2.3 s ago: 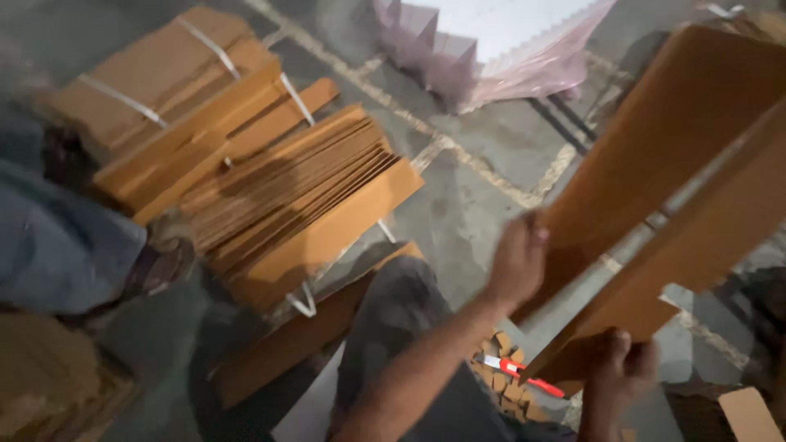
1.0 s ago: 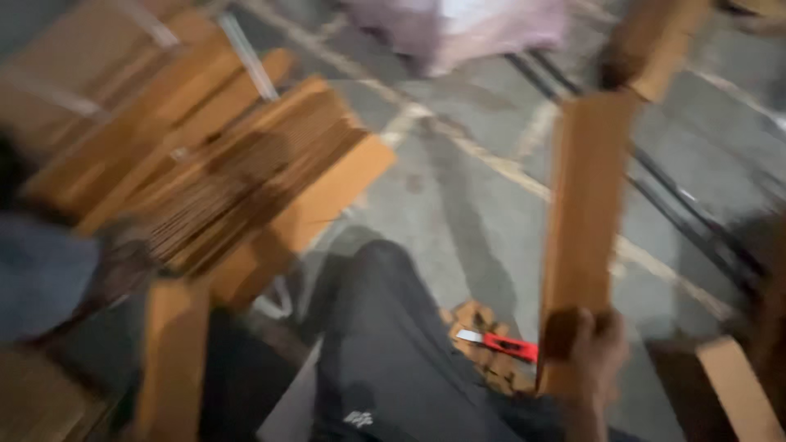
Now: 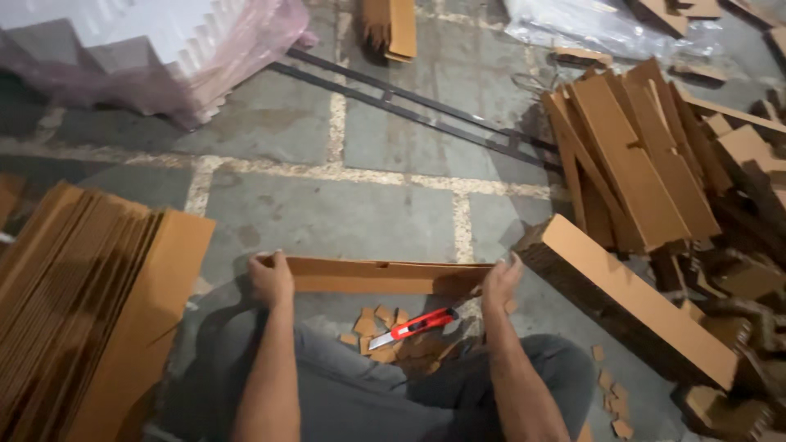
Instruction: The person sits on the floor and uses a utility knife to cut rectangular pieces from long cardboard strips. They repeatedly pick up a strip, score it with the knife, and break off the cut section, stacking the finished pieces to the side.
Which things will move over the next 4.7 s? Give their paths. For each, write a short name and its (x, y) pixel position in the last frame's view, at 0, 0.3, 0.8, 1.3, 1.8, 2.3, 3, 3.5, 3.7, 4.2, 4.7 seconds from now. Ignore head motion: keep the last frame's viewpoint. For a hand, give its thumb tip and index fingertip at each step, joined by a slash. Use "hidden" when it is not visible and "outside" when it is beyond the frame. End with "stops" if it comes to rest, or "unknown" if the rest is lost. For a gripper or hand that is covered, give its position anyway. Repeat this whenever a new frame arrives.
red utility knife: (415, 327) (415, 327) (415, 327) (415, 327) (415, 327) (415, 327) (415, 327) (403, 295) (399, 290) (385, 284) (373, 263)
left hand: (278, 252)/(266, 257) (284, 253)/(268, 259) (285, 256)/(277, 259) (285, 250)/(269, 252) (275, 258)/(266, 262) (282, 255)/(260, 241) (364, 268)/(364, 268) (361, 271)/(362, 272) (363, 267)/(364, 266) stops
right hand: (500, 256)/(505, 250) (483, 259)/(490, 256) (481, 255)/(489, 255) (477, 247)/(492, 245) (473, 248)/(477, 248) (473, 249)/(478, 250) (418, 313)/(415, 299) (406, 308)/(410, 295) (398, 302)/(404, 284) (384, 299)/(391, 292) (378, 278)/(383, 276)

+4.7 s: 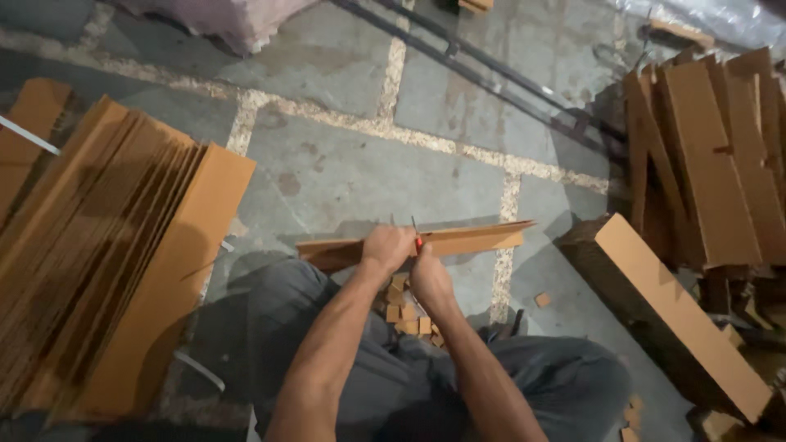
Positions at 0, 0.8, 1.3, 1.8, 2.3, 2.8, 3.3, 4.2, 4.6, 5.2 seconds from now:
red utility knife: (419, 243) (440, 272) (439, 263) (428, 237) (468, 328) (451, 339) stops
notched cardboard template strip: (415, 246) (416, 259) (417, 249) (413, 245) (428, 283) (432, 307) outside stops
folded brown cardboard strip: (415, 239) (418, 241) (419, 240) (414, 235) (421, 249) (423, 254) (443, 199) (581, 293) (416, 251) (605, 205)
left hand: (409, 238)/(407, 239) (412, 238)/(420, 231) (416, 235)/(416, 236) (417, 234)/(417, 235) (421, 249)/(422, 229) (412, 278)/(419, 262) (460, 274)/(453, 245) (485, 295)/(485, 275) (400, 254)/(398, 244) (382, 259)/(374, 234)
right hand: (419, 258)/(423, 256) (433, 281)/(443, 276) (432, 277)/(442, 275) (426, 249)/(435, 247) (438, 320)/(440, 312) (435, 254)/(433, 247) (497, 269)/(497, 260) (516, 322)/(521, 314) (485, 305)/(481, 297) (605, 320)/(611, 316)

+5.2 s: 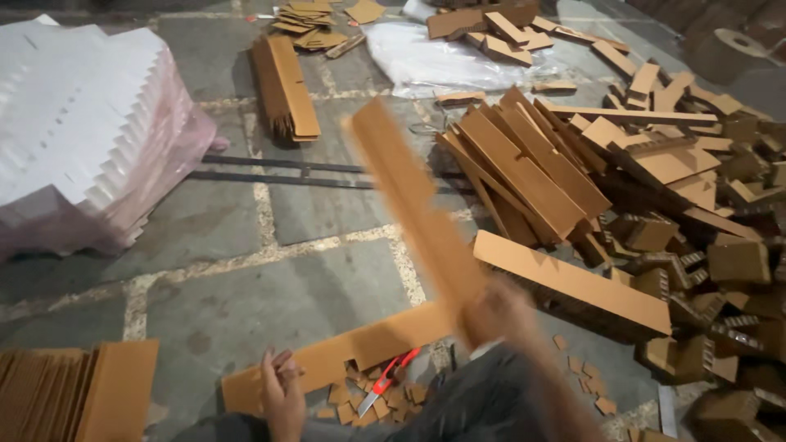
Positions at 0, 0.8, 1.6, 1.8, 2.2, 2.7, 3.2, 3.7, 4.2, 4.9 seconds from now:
notched cardboard template strip: (344, 354) (329, 373) (355, 328) (353, 319) (366, 253) (315, 309) (341, 341) (343, 340) (340, 342) (350, 334)
folded brown cardboard strip: (418, 221) (504, 178) stops
folded brown cardboard strip: (120, 390) (120, 390) outside outside (37, 354) (306, 320) (333, 340) (336, 330) (335, 328) (326, 339)
left hand: (289, 360)/(274, 343) (133, 430)/(88, 433) outside outside (160, 347)/(156, 331) (306, 341)/(308, 318) (223, 349)/(196, 354) (247, 343)/(224, 350) (234, 351)/(218, 357) (245, 345)/(221, 360)
right hand: (483, 299)/(486, 293) (381, 360)/(362, 335) (381, 342)/(369, 321) (388, 320)/(383, 315) (404, 313)/(404, 306) (375, 339)/(373, 319) (380, 323)/(369, 317) (436, 285)/(450, 280) (425, 290)/(437, 284) (424, 287)/(434, 287)

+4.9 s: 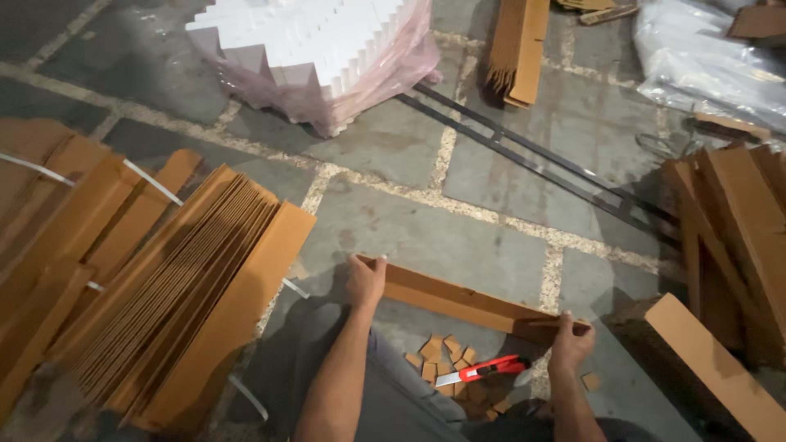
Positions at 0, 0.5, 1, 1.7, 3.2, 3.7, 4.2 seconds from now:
red utility knife: (485, 370) (485, 370) (485, 370) (468, 377) (460, 292) (450, 276) (455, 311)
notched cardboard template strip: (464, 303) (478, 309) (477, 308) (463, 319) (449, 273) (442, 270) (452, 286)
folded brown cardboard strip: (464, 297) (464, 302) (461, 303) (455, 308) (452, 286) (446, 283) (459, 288)
left hand: (383, 258)/(361, 258) (379, 260)/(356, 243) (441, 288)/(449, 278) (443, 302)/(443, 303) (444, 281)/(441, 283) stops
right hand: (566, 308)/(576, 314) (562, 309)/(567, 318) (565, 313)/(571, 321) (486, 371)/(484, 350) (458, 323)/(467, 320) (452, 305)/(462, 304) (460, 339)/(470, 338)

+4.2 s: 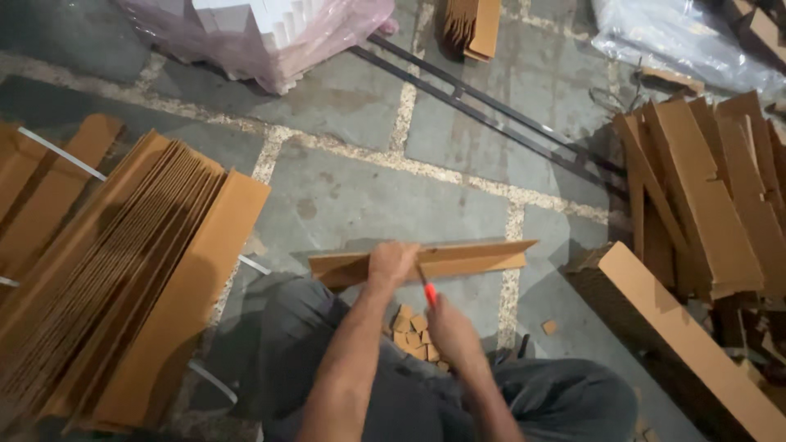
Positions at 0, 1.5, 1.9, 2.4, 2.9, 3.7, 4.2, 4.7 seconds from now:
red utility knife: (430, 292) (435, 267) (439, 336) (452, 358) stops
notched cardboard template strip: (424, 263) (426, 272) (439, 284) (463, 318) (465, 359) stops
folded brown cardboard strip: (424, 257) (416, 260) (418, 260) (424, 269) (420, 229) (527, 258) (529, 268) (429, 232)
left hand: (410, 248)/(408, 249) (422, 253)/(426, 252) (415, 258)/(414, 257) (409, 291)/(416, 260) (421, 303)/(413, 270) (502, 291)/(517, 288) (473, 290)/(473, 281) (424, 265)/(424, 244)
right hand: (426, 310)/(437, 308) (432, 276)/(440, 273) (434, 343)/(436, 337) (432, 271)/(428, 264) (456, 266)/(457, 253) (526, 319)/(522, 296) (502, 318)/(502, 302) (447, 340)/(451, 317)

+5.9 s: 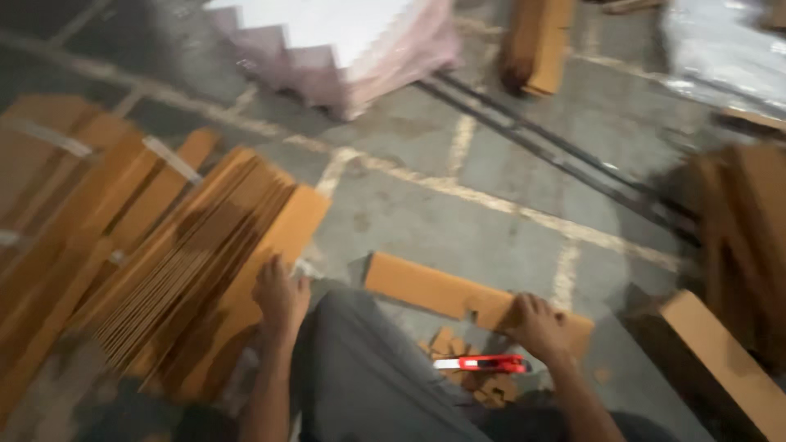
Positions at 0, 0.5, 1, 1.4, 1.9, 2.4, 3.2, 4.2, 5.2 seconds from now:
notched cardboard template strip: (473, 304) (464, 300) (487, 291) (520, 289) (452, 272) (450, 261) (482, 281) (475, 274) (501, 283)
folded brown cardboard strip: (252, 292) (260, 296) (290, 196) (335, 181) (401, 251) (437, 261) (465, 287) (469, 283) (469, 290)
left hand: (302, 275)/(281, 256) (276, 288)/(256, 267) (264, 228)/(259, 213) (341, 211)/(315, 204) (429, 275)/(418, 261) (379, 246)/(383, 241) (386, 246)/(371, 248) (385, 245)/(371, 244) (463, 288)/(457, 267)
right hand: (505, 331)/(518, 295) (509, 326)/(529, 308) (520, 317)/(539, 293) (557, 301)/(562, 300) (494, 318)/(498, 300) (515, 303)/(511, 286) (580, 306)/(591, 306) (573, 299)/(578, 302) (569, 306)/(578, 311)

